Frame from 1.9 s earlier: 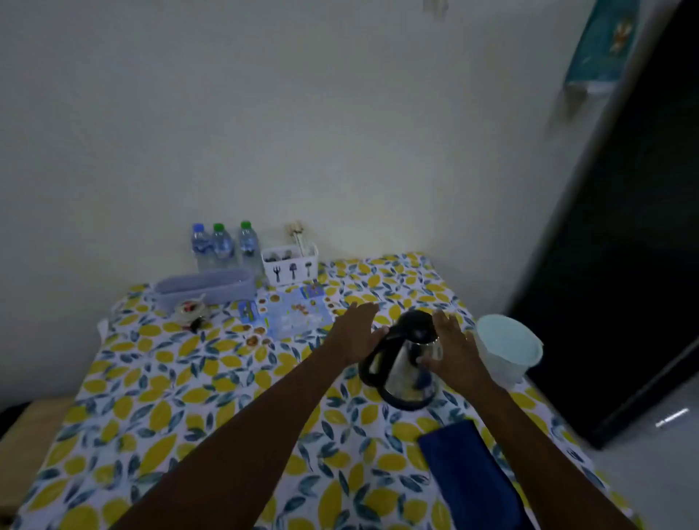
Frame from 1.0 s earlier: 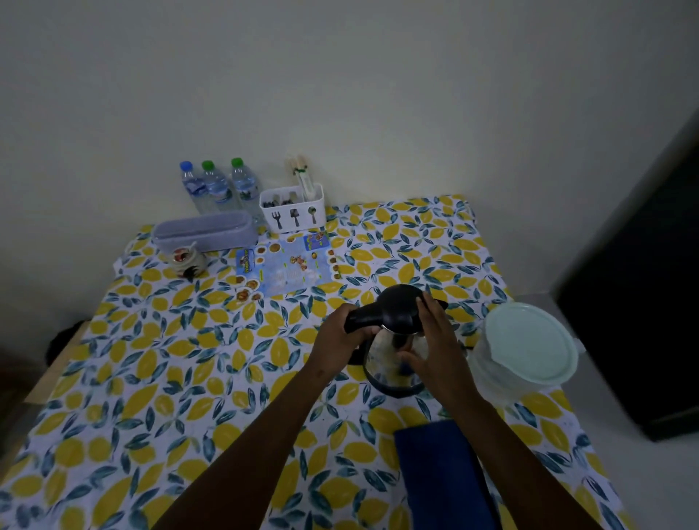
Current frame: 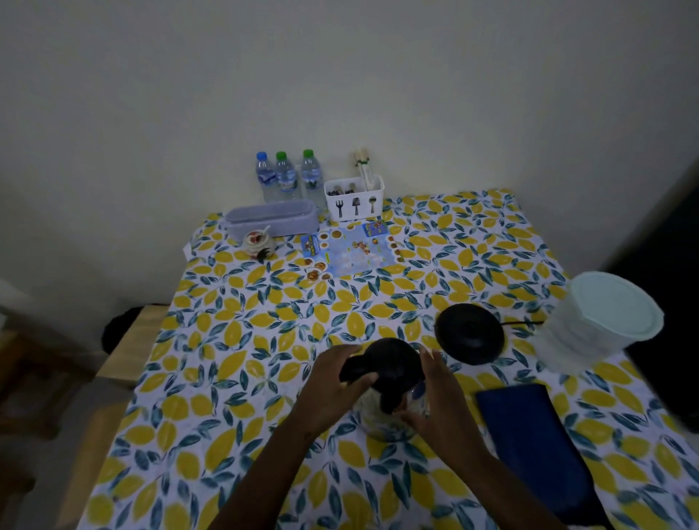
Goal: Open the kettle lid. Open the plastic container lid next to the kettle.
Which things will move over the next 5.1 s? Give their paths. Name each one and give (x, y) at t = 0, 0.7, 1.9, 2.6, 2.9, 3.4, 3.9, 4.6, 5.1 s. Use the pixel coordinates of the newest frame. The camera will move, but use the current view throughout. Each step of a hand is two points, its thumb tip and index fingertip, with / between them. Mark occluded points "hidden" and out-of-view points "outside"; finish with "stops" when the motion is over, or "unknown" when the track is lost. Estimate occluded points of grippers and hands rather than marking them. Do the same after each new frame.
plastic pitcher with mint lid: (596, 322) (596, 322) (596, 322) (603, 317) (596, 316) (601, 324) (539, 325) (485, 338) (476, 338)
left hand: (381, 371)/(370, 348) (378, 346)/(372, 322) (591, 346)/(589, 315) (636, 343)/(618, 293) (629, 343)/(625, 297) (646, 347)/(636, 306) (600, 351)/(584, 304) (520, 344)/(500, 300) (500, 338)/(477, 299)
right hand: (393, 412)/(423, 350) (388, 416)/(424, 356) (645, 383)/(658, 364) (636, 301)/(627, 302) (633, 304)/(620, 308) (646, 316)/(642, 321) (586, 302)/(594, 308) (513, 284)/(518, 289) (492, 281)/(496, 285)

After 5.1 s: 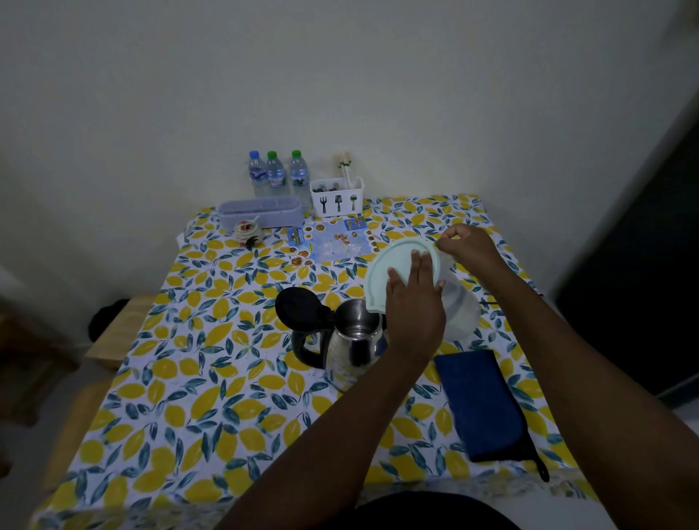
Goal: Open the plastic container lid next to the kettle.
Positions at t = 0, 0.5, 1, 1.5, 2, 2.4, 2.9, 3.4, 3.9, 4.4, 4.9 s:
plastic pitcher with mint lid: (424, 288) (421, 288) (418, 289) (419, 287) (419, 285) (420, 285) (428, 294) (495, 294) (519, 280) (530, 288) (531, 293)
left hand: (438, 282)/(422, 253) (431, 281)/(413, 253) (430, 280)/(410, 254) (427, 279)/(408, 252) (427, 278)/(407, 251) (427, 277)/(408, 250) (447, 291)/(437, 261) (519, 305)/(521, 277) (547, 298)/(545, 274) (555, 306)/(551, 278) (519, 315)/(522, 297)
right hand: (437, 243)/(440, 246) (428, 243)/(434, 244) (426, 242)/(430, 244) (421, 239)/(430, 242) (423, 239)/(430, 240) (423, 239)/(430, 240) (453, 257)/(455, 262) (537, 280)/(535, 284) (559, 276)/(558, 280) (564, 278)/(557, 281) (555, 322)/(574, 309)

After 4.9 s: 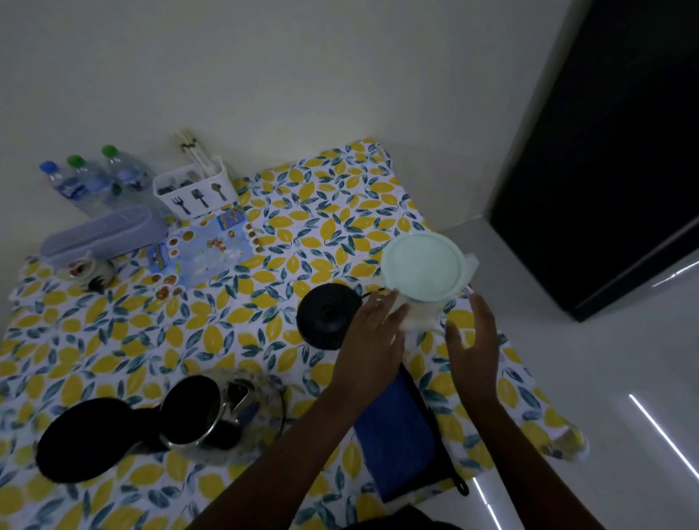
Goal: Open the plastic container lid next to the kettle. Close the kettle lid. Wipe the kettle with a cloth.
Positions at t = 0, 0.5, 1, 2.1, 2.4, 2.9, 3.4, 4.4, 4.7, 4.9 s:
steel electric kettle with black lid: (216, 415) (216, 415) (222, 420) (194, 422) (210, 420) (210, 420) (210, 420) (215, 425) stops
dark blue cloth: (402, 437) (402, 437) (402, 437) (402, 437) (402, 437) (390, 406) (317, 403) (202, 407) (196, 382) (204, 374)
left hand: (398, 336)/(400, 309) (236, 430)/(237, 397) (87, 473)/(32, 443) (240, 420)/(243, 387) (318, 426)/(318, 390) (335, 437)/(337, 407) (241, 422)/(241, 395) (193, 430)/(163, 417) (194, 431)/(163, 421) (194, 429)/(164, 412)
right hand: (445, 326)/(467, 300) (278, 453)/(297, 388) (217, 467)/(235, 391) (294, 450)/(311, 390) (349, 439)/(372, 386) (378, 425)/(380, 391) (321, 382)/(319, 352) (190, 374)/(189, 362) (186, 364)/(192, 371) (212, 365)/(213, 369)

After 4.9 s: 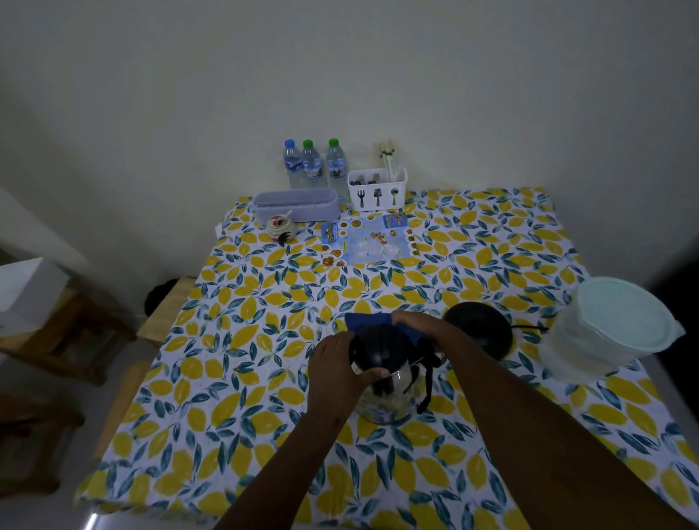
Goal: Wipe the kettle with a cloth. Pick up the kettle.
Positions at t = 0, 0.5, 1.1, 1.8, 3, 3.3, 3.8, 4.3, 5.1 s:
steel electric kettle with black lid: (383, 374) (379, 371) (377, 358) (379, 373) (382, 328) stops
dark blue cloth: (393, 330) (411, 382) (382, 385) (429, 426) (364, 417) (375, 429) (523, 445) (587, 472) (564, 425)
left hand: (387, 367)/(359, 345) (380, 364)/(357, 335) (355, 354)/(356, 328) (353, 361)/(347, 347) (315, 414)/(311, 395) (319, 426)/(319, 408) (408, 444)/(408, 412) (463, 451)/(459, 418) (358, 344)/(341, 319)
right hand: (393, 326)/(392, 330) (418, 362)/(410, 352) (344, 381)/(410, 378) (411, 405)/(406, 400) (345, 447)/(348, 411) (371, 464)/(367, 430) (506, 464)/(511, 440) (534, 476)/(557, 455) (397, 349)/(409, 299)

